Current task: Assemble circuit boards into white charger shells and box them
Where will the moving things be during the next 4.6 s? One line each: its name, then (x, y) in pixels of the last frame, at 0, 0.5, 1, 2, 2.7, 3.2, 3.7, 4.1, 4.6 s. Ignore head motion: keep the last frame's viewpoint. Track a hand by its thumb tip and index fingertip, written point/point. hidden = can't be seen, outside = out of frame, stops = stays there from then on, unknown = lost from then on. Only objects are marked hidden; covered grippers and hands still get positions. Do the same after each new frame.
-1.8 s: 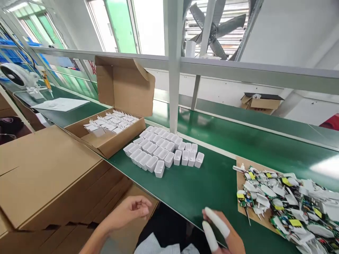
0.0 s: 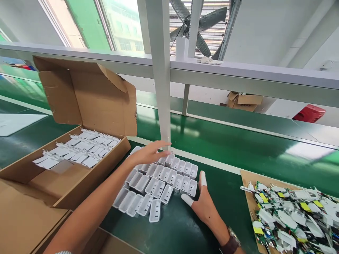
white charger shell: (192, 188) (192, 189) (192, 189) (192, 191) (192, 191) (192, 191) (192, 191) (194, 184) (212, 193)
batch of white charger shells: (154, 182) (152, 181) (154, 183) (151, 183) (151, 184) (149, 181) (148, 180) (149, 175) (149, 175)
left hand: (169, 152)/(171, 146) (141, 144)/(141, 151) unknown
right hand: (183, 194)/(203, 171) (180, 195)/(196, 169) (181, 193)/(193, 166) (187, 211)/(193, 187) (161, 224)/(162, 202) (159, 221)/(162, 199) (196, 200)/(201, 181) (194, 195)/(197, 176) (272, 206)/(264, 189)

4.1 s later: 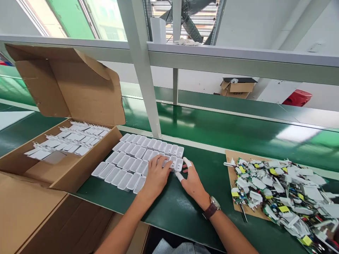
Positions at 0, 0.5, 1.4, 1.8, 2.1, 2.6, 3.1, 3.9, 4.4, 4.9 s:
white charger shell: (179, 164) (195, 170) (194, 173) (194, 171) (188, 174) (187, 179) (188, 179) (190, 184) stops
circuit board with white plug cap: hidden (245, 172) (211, 188) (200, 191) (199, 173) (199, 171) (203, 177) (198, 183) stops
left hand: (168, 169)/(173, 164) (192, 174)/(192, 176) (193, 177)/(198, 166) (192, 177)/(197, 163) (189, 180)/(193, 163) (185, 186)/(189, 169) (190, 190)/(188, 167) (189, 192)/(192, 171) stops
right hand: (179, 174)/(182, 157) (243, 174)/(238, 161) (218, 177)/(204, 170) (207, 201)/(198, 193) (207, 177)/(205, 170) (205, 179)/(204, 174) (211, 185)/(207, 170) (209, 192)/(200, 175) (208, 192)/(198, 174) (207, 191)/(197, 173)

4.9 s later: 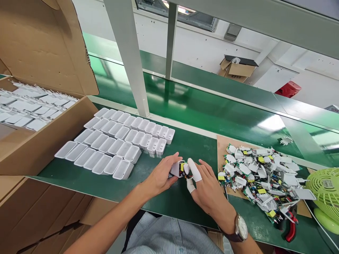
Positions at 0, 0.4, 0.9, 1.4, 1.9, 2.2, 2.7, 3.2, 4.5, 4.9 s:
white charger shell: (176, 169) (176, 168) (176, 168) (176, 169) (176, 169) (179, 166) (179, 165) (184, 166) (184, 169) (183, 169)
circuit board with white plug cap: (184, 169) (185, 168) (185, 168) (184, 168) (183, 169) (184, 167) (179, 159) (182, 162) (181, 164) (179, 163)
left hand: (176, 176)/(181, 159) (177, 176)/(180, 156) (176, 175)/(181, 158) (176, 175)/(180, 158) (179, 176)/(179, 155) (176, 173)/(181, 156) (178, 160)/(177, 144) (180, 168)/(176, 146) (177, 167)/(176, 150) (176, 167)/(176, 150)
right hand: (194, 178)/(187, 160) (195, 178)/(189, 158) (194, 176)/(187, 158) (194, 177)/(184, 159) (190, 178)/(184, 161) (196, 175)/(189, 163) (185, 174)/(180, 164) (190, 174)/(182, 166) (186, 174)/(185, 162) (186, 176)/(180, 165)

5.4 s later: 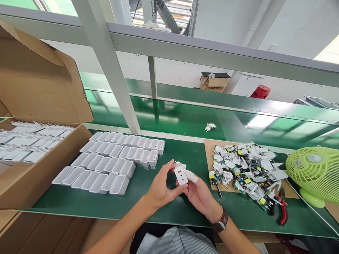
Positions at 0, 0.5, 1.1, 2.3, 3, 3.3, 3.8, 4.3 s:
white charger shell: (182, 176) (186, 175) (188, 177) (203, 147) stops
circuit board with white plug cap: (180, 168) (186, 171) (189, 171) hidden hidden hidden hidden hidden
circuit board with white plug cap: (210, 127) (210, 127) (210, 127) (195, 119) (192, 181) (188, 182) stops
white charger shell: (153, 158) (153, 158) (153, 158) (153, 158) (154, 157) (154, 157) (175, 171) (175, 174)
left hand: (183, 185)/(173, 161) (183, 185)/(183, 166) (193, 179)/(190, 177) (195, 119)/(190, 120) (177, 157)/(176, 153) (157, 165)/(157, 166) (175, 181)/(176, 160) (176, 180)/(177, 162)
right hand: (187, 173)/(180, 171) (188, 181)/(189, 174) (189, 182)/(189, 169) (204, 197)/(198, 186) (209, 194)/(207, 182) (202, 192)/(185, 174) (196, 188)/(192, 173) (193, 182)/(187, 172)

